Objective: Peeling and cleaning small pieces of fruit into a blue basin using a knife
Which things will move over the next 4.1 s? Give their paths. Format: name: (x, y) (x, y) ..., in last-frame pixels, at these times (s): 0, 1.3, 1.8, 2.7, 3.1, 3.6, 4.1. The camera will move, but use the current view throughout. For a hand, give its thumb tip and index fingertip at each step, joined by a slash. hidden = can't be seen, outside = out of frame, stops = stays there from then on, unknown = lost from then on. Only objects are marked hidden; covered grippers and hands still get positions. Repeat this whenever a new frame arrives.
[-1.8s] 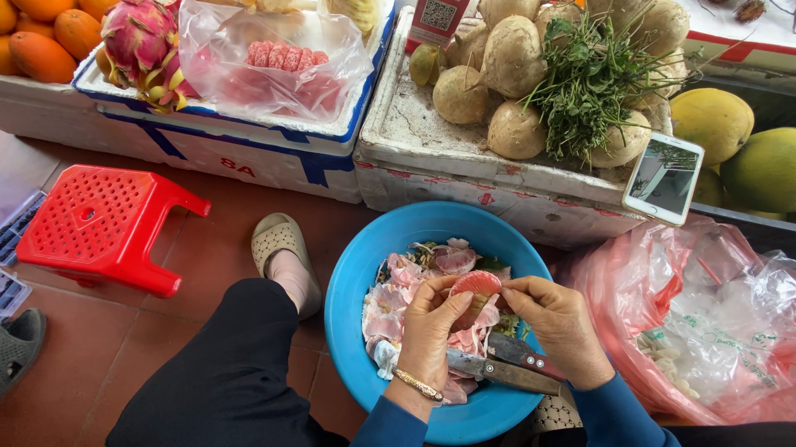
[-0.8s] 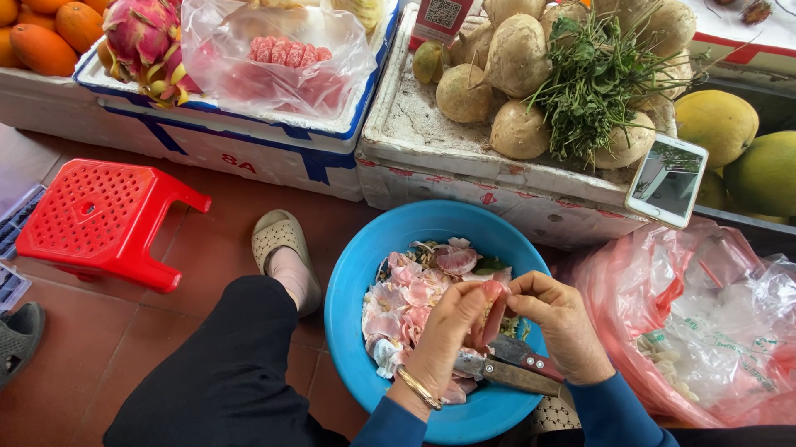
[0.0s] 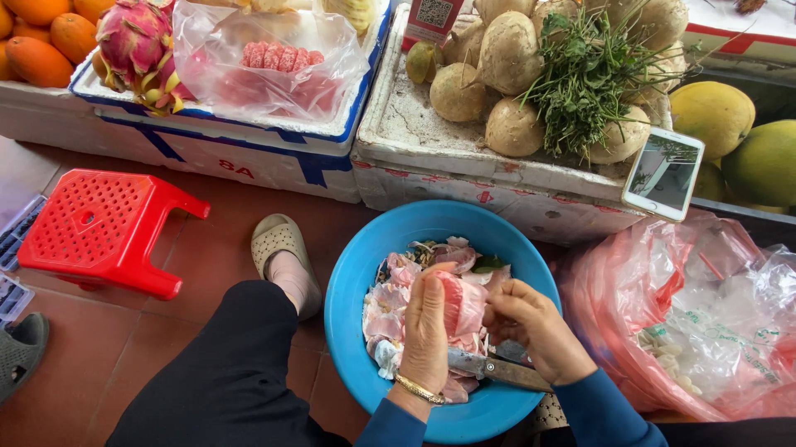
pink pomelo segment: (458, 304) (461, 296) (470, 300) (461, 298) (468, 299) stops
left hand: (435, 282)/(460, 271) (456, 286)/(458, 264) (468, 286)/(472, 276) (451, 282)/(455, 270) (468, 290)/(468, 275) (480, 295)/(477, 279) (485, 299)/(474, 279)
right hand: (489, 298)/(490, 308) (469, 307)/(470, 303) (481, 301)/(482, 307) (479, 310)/(482, 308) (485, 292)/(485, 297) stops

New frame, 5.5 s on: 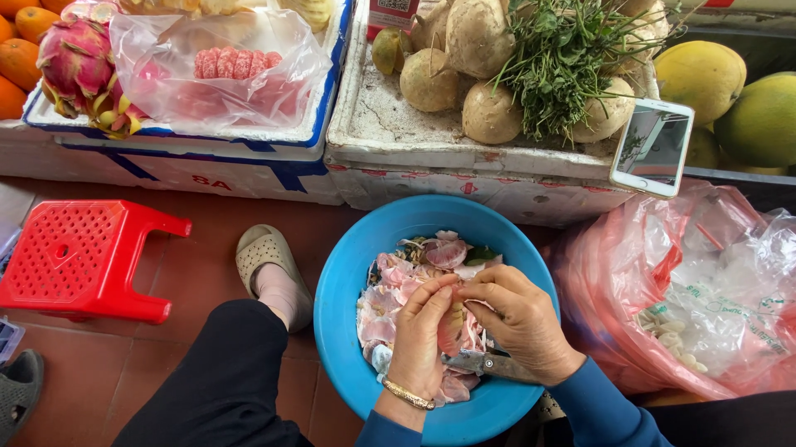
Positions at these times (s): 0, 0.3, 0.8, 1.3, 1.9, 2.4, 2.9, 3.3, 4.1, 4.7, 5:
pink pomelo segment: (453, 317) (453, 319) (450, 323) (453, 324) (455, 314) (454, 315) (451, 310) (452, 303) (452, 299) (461, 297) (469, 297)
left hand: (448, 289)/(456, 276) (455, 293)/(464, 283) (457, 298)/(467, 295) (453, 298)/(460, 295) (445, 293)/(452, 285) (438, 291)/(445, 283) (433, 288)/(442, 279) (441, 291)/(448, 278) (450, 292)/(456, 278) (450, 288)/(443, 260) (457, 292)/(456, 277)
right hand: (464, 299)/(458, 291) (467, 308)/(464, 302) (469, 315)/(466, 314) (469, 309)/(465, 311) (470, 304)/(469, 309) (465, 304)/(470, 311) (465, 307)/(466, 304) (467, 304)/(472, 312) (462, 308)/(471, 310) (467, 299)/(468, 301) (480, 297)/(481, 299)

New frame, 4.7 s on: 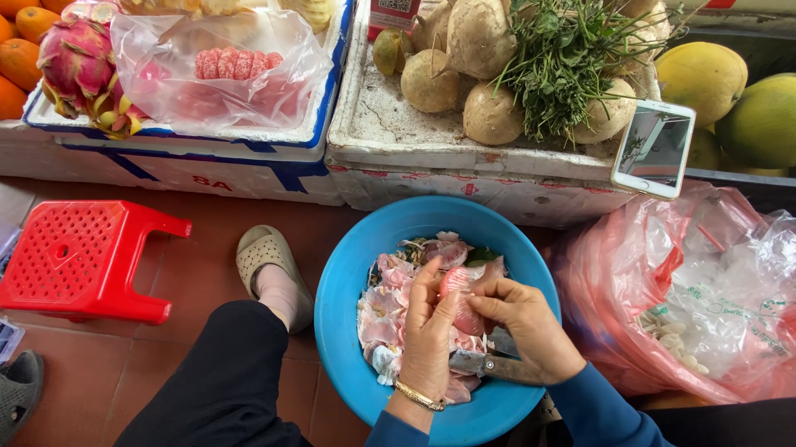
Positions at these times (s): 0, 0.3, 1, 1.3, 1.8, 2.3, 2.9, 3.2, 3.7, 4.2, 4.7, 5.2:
pink pomelo segment: (463, 299) (470, 299) (462, 297) (461, 295) (462, 300) (463, 300) (442, 293) (427, 304) (422, 308) (405, 302) stops
knife with brown handle: (495, 366) (495, 366) (495, 366) (495, 366) (495, 366) (495, 366) (495, 366) (495, 366) (467, 382) (470, 399) outside outside
left hand: (452, 290)/(444, 262) (458, 294)/(458, 279) (466, 298)/(452, 281) (455, 293)/(448, 275) (452, 294)/(454, 275) (454, 294)/(453, 274) (429, 283)/(438, 266) (397, 280)/(426, 261) (399, 275)/(419, 261) (376, 271)/(403, 278) (379, 270)/(419, 301) (384, 274)/(404, 280)
right hand: (468, 300)/(470, 303) (481, 299)/(483, 301) (483, 303)/(486, 309) (484, 290)/(484, 301) (478, 302)/(479, 307) (476, 300)/(473, 312) (506, 276)/(507, 294) (477, 345)/(469, 314) (500, 375)/(460, 338) (513, 344)/(499, 289) (484, 390)/(472, 324) (476, 391)/(470, 325)

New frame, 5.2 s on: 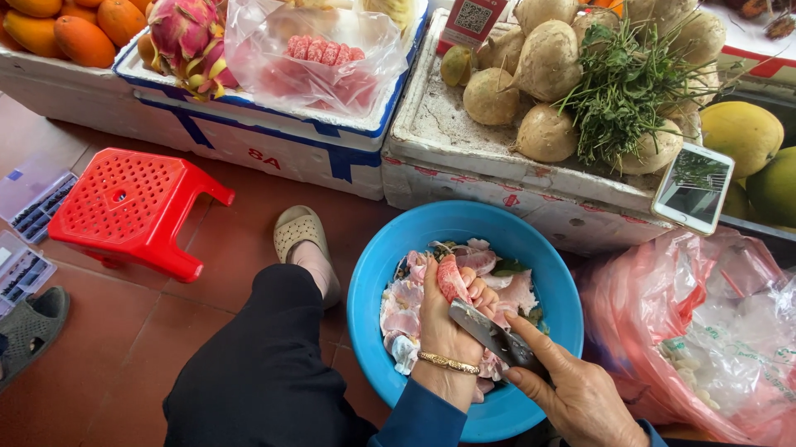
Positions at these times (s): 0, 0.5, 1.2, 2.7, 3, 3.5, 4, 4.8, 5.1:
pink pomelo segment: (451, 281) (476, 287) (485, 302) (489, 288) (490, 290) (483, 299) (467, 288) (492, 215) (450, 57)
knife with brown handle: (507, 345) (495, 330) (595, 309) (525, 294) (513, 294) (499, 340) hidden hidden hidden
left hand: (433, 257)/(453, 264) (454, 262)/(473, 274) (471, 258)/(488, 268) (467, 277)/(480, 268) (460, 282)/(483, 269) (446, 265)/(484, 254) (446, 263)/(462, 257) (405, 156)/(410, 163) (246, 58)/(263, 42)
right hand: (511, 374)/(511, 314) (502, 365)/(498, 301) (610, 309)/(591, 275) (498, 356)/(500, 292) (505, 354)/(504, 300) (481, 358)/(494, 319) (512, 289)/(530, 323) (506, 211)/(494, 187) (460, 49)/(437, 27)

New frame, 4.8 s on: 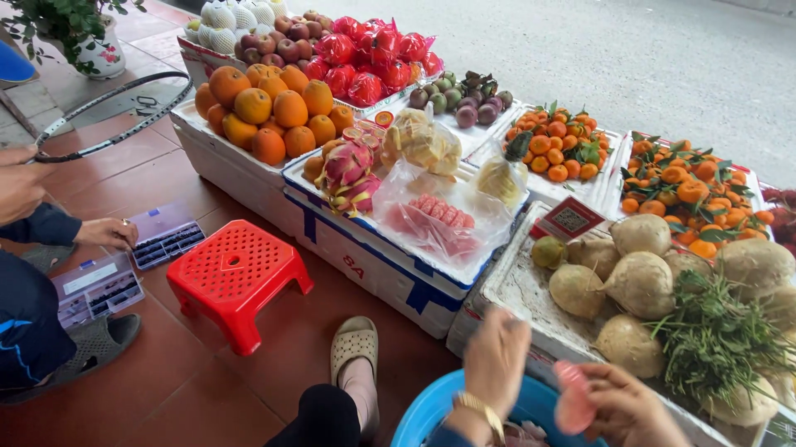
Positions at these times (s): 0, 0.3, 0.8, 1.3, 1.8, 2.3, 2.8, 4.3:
pink pomelo segment: (573, 397) (565, 248) (438, 186) hidden hidden hidden hidden (429, 192)
clear plastic bag of pomelo segments: (438, 221) (449, 214) (437, 213) (422, 215) (423, 216) (424, 221) (440, 212) (479, 213)
left hand: (520, 321)/(518, 326) (406, 201)/(422, 194) (395, 211)/(395, 189) (391, 214)/(385, 181) (388, 212)/(383, 184) (386, 214)/(384, 185) (391, 204)/(405, 186) (484, 419)/(488, 398)
right hand: (590, 400)/(578, 370) (578, 248)/(559, 224) (439, 177)/(435, 171) (407, 178)/(402, 173) (413, 200)/(403, 190) (408, 199)/(404, 199) (431, 186)/(420, 176) outside/(537, 446)

